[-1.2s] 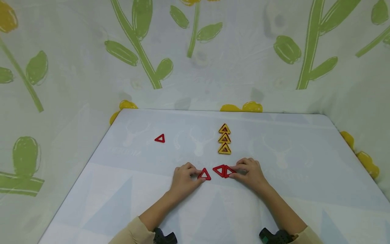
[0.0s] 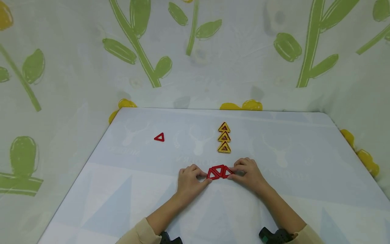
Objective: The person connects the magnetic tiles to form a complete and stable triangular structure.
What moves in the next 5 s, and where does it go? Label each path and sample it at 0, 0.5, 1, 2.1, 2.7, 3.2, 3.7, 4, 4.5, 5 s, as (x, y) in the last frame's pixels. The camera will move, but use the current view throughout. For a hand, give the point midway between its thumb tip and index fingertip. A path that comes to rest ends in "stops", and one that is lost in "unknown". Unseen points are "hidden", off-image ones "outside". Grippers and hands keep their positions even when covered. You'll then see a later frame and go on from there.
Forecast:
red and yellow triangular magnetic tile: (160, 138) (160, 138) (160, 138) (160, 138) (160, 138) (159, 138) (162, 140) (166, 142) (173, 142) (178, 143)
left hand: (208, 178) (207, 178) (201, 172) (168, 150) (159, 141) (160, 139) (162, 140) (166, 142) (172, 143) (176, 144)

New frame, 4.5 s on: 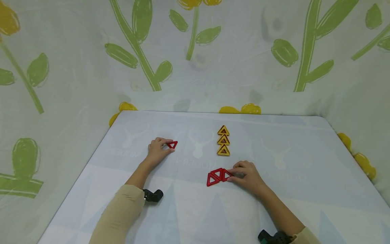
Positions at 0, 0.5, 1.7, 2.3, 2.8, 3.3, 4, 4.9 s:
red and yellow triangular magnetic tile: (172, 144) (178, 146) (192, 149) (199, 155) (204, 158) (209, 161) (213, 165) (214, 167)
left hand: (172, 146) (176, 147) (191, 150) (198, 156) (203, 159) (209, 163) (211, 166) (212, 167)

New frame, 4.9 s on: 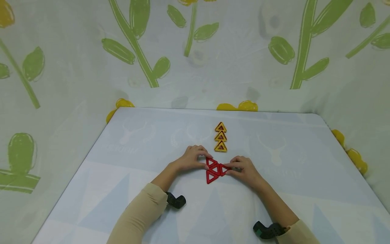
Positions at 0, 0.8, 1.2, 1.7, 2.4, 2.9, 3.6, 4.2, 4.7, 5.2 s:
red and yellow triangular magnetic tile: (211, 177) (214, 178) (214, 179) (217, 179) (218, 179) (218, 179) (218, 179) (219, 178) (221, 179) (224, 175)
red and yellow triangular magnetic tile: (211, 163) (212, 164) (212, 164) (212, 164) (211, 164) (212, 164) (214, 164) (216, 166) (216, 168) (215, 169)
right hand: (225, 170) (225, 170) (223, 170) (226, 169) (227, 167) (228, 165) (223, 168) (222, 171) (218, 177) (223, 174)

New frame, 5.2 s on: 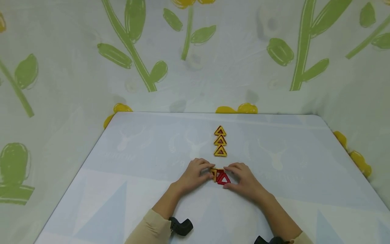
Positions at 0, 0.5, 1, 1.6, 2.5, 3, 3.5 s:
red and yellow triangular magnetic tile: (224, 180) (226, 176) (226, 174) (223, 173) (221, 172) (222, 166) (223, 163)
red and yellow triangular magnetic tile: (215, 174) (215, 174) (215, 173) (216, 174) (217, 173) (220, 168) (221, 165)
right hand: (222, 179) (225, 179) (226, 178) (222, 176) (222, 176) (224, 171) (226, 168)

